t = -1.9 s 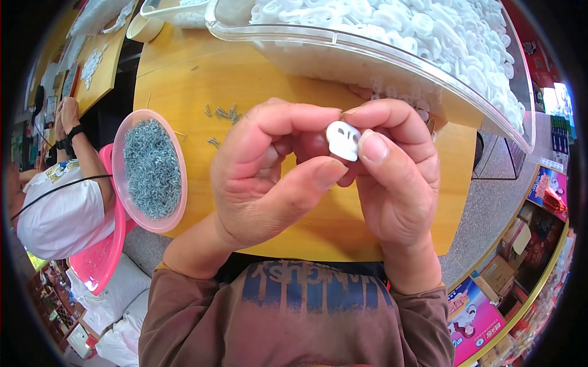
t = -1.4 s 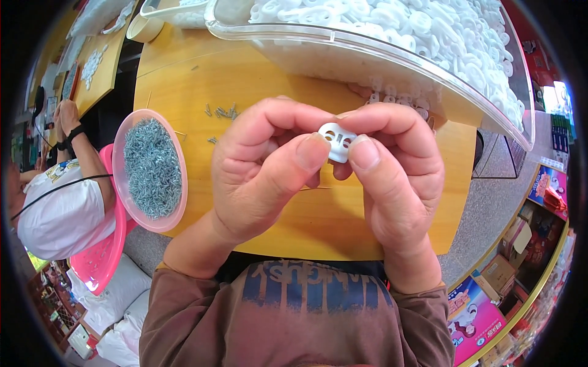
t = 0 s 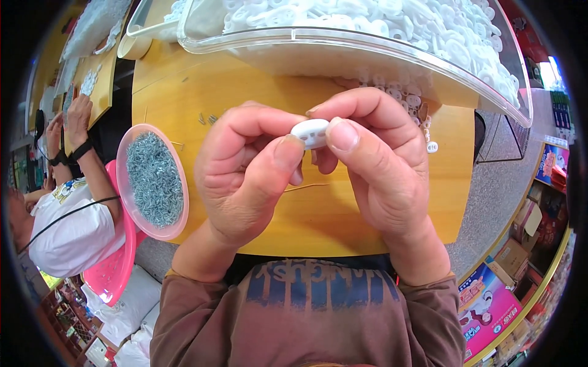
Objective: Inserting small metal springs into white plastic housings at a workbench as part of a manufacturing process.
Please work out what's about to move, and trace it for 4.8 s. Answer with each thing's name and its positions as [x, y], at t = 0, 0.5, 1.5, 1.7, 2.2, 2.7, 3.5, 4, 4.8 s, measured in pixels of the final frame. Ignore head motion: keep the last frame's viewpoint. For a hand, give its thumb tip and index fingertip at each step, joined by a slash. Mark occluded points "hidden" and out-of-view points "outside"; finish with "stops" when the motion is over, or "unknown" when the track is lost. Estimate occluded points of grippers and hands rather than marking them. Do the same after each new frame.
assembled white cord lock: [311, 133] [311, 130] [322, 137] [328, 135] [326, 137] [321, 133] [325, 129] [312, 129] [316, 136]
left hand: [291, 144]/[295, 125] [294, 144]/[294, 124] [315, 155]/[292, 140] [320, 160]/[299, 142] [325, 162]/[300, 134] [322, 155]/[303, 128] [321, 153]/[305, 129] [290, 125]/[291, 124] [286, 121]/[300, 135]
right hand: [351, 127]/[324, 114] [353, 127]/[325, 113] [353, 124]/[307, 100] [359, 119]/[309, 95] [361, 124]/[312, 94] [356, 126]/[317, 93] [358, 117]/[315, 100] [343, 111]/[316, 108] [349, 107]/[316, 112]

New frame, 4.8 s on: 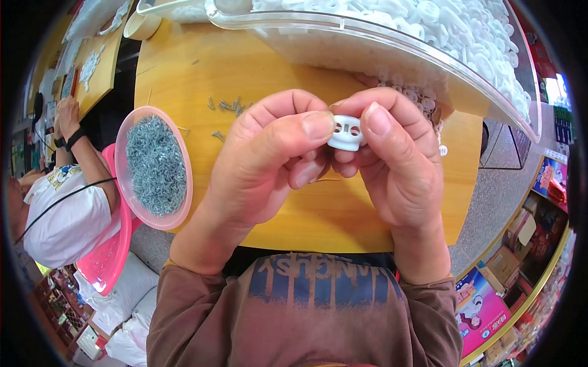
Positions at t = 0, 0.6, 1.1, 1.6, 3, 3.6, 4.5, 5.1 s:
assembled white cord lock: [345, 132] [339, 123] [336, 123] outside hidden hidden hidden hidden
white oval plastic housing: hidden hidden hidden hidden [398, 162] [380, 153] [358, 152] hidden
left hand: [317, 113]/[327, 130] [312, 102]/[320, 126] [314, 114]/[314, 117] outside [392, 167]/[397, 153] [376, 151]/[372, 140] [350, 160]/[349, 151] [376, 177]/[383, 163]
right hand: [382, 107]/[345, 107] [374, 104]/[341, 102] [364, 103]/[344, 101] [347, 105]/[332, 106] [327, 361]/[314, 345] [320, 343]/[303, 326] [463, 265]/[451, 255] [459, 209]/[445, 219]

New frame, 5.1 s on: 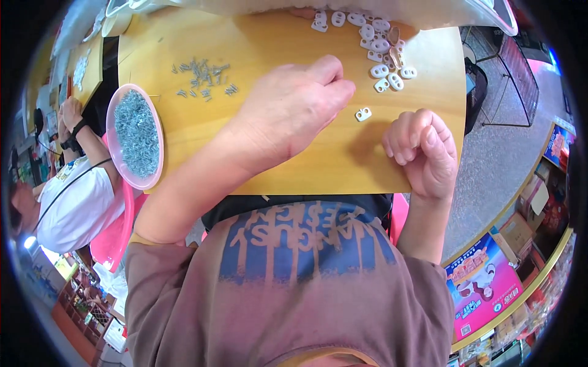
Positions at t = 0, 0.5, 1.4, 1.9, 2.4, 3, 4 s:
left hand: [333, 105]/[339, 90] [351, 97]/[340, 92] [244, 162]/[244, 153] [237, 155]/[236, 148] [238, 153]/[238, 145] stops
right hand: [434, 128]/[422, 146] [429, 124]/[418, 141] [250, 89]/[246, 80] [249, 80]/[246, 75] [244, 86]/[240, 83] [244, 76]/[241, 74] [245, 67]/[240, 64]

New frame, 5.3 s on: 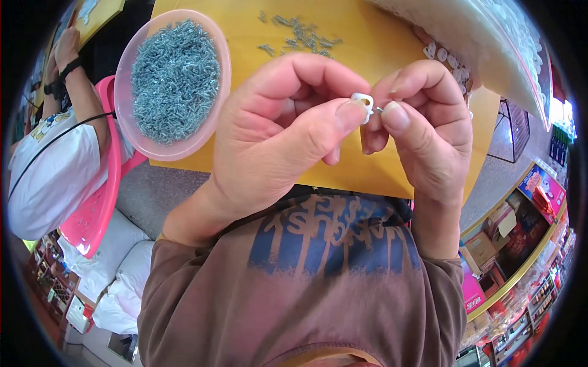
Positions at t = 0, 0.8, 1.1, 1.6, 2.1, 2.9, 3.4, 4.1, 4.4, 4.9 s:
white two-hole plastic plunger: [362, 107] [364, 106] [355, 102] [354, 102] [360, 111] [357, 109] [335, 105] [348, 103] [356, 105] [386, 122]
small metal spring: [378, 110] hidden hidden [371, 110] [369, 112] [365, 114] [362, 111] [358, 108] [366, 111] [398, 129]
left hand: [351, 103]/[357, 82] [347, 112]/[355, 94] [341, 108]/[349, 89] [340, 106]/[345, 85] [344, 119]/[354, 101] [343, 114]/[351, 96] [325, 111]/[331, 95] [341, 103]/[346, 88] [350, 102]/[352, 88] [376, 114]/[381, 99]
right hand: [394, 106]/[399, 87] [385, 113]/[391, 98] [387, 105]/[382, 86] [393, 121]/[385, 96] [378, 121]/[377, 114] [374, 121]/[371, 109] [351, 120]/[353, 118] [472, 132]/[475, 124] [457, 119]/[460, 106] [460, 110]/[463, 103]

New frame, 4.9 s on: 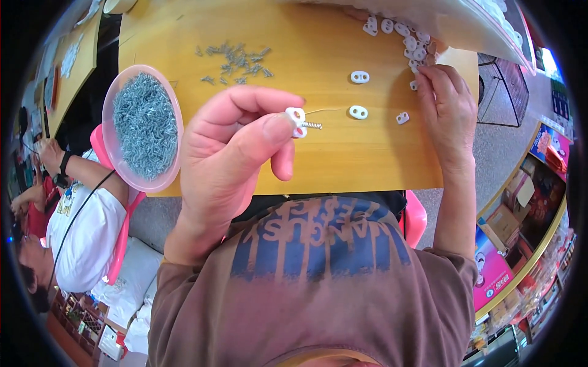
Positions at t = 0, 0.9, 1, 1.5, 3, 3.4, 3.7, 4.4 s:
white two-hole plastic plunger: [296, 122] [317, 127] [318, 125] [321, 131] [341, 140] [341, 141] stops
small metal spring: [312, 125] [334, 125] [336, 124] [339, 127] [354, 137] stops
white oval plastic housing: [416, 68] [384, 110] [379, 111] [379, 112] [379, 138] [374, 138] stops
left hand: [277, 119]/[289, 100] [300, 123]/[313, 97] [301, 120]/[313, 96] [310, 132]/[319, 103] [332, 141]/[337, 115] [335, 141]/[339, 116] [332, 142]/[338, 118] [335, 142]/[339, 122]
right hand: [426, 79]/[428, 70] [409, 100]/[371, 72] [406, 102]/[369, 74] [397, 114]/[369, 82] [390, 148]/[374, 102] [376, 155]/[375, 111] stops

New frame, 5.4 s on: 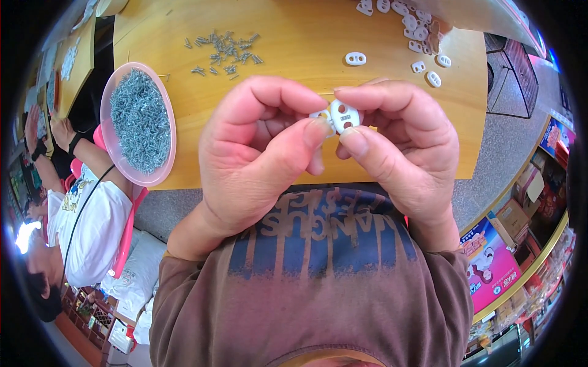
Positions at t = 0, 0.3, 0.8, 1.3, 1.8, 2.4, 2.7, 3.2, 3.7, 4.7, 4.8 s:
white two-hole plastic plunger: [322, 122] [324, 132] [309, 141] [318, 139] [314, 145] [325, 133] [329, 134] [329, 145] [323, 141] [328, 157] [326, 159]
white oval plastic housing: [345, 117] [345, 122] [324, 132] [330, 123] [322, 129] [331, 114] [331, 114] [333, 123] [329, 121] [330, 139] [328, 141]
left hand: [317, 129]/[311, 100] [312, 141]/[315, 109] [298, 153]/[300, 116] [309, 154]/[304, 105] [312, 164]/[297, 99] [327, 159]/[308, 90] [335, 157]/[311, 85] [325, 173]/[298, 91] [325, 166]/[305, 106] [320, 177]/[302, 136] [318, 178]/[299, 138]
right hand: [352, 140]/[347, 96] [356, 143]/[343, 99] [344, 153]/[324, 112] [351, 136]/[326, 101] [339, 162]/[328, 112] [354, 125]/[336, 86] [359, 118]/[336, 86] [353, 143]/[335, 94] [352, 146]/[332, 97] [329, 168]/[339, 117] [329, 173]/[338, 122]

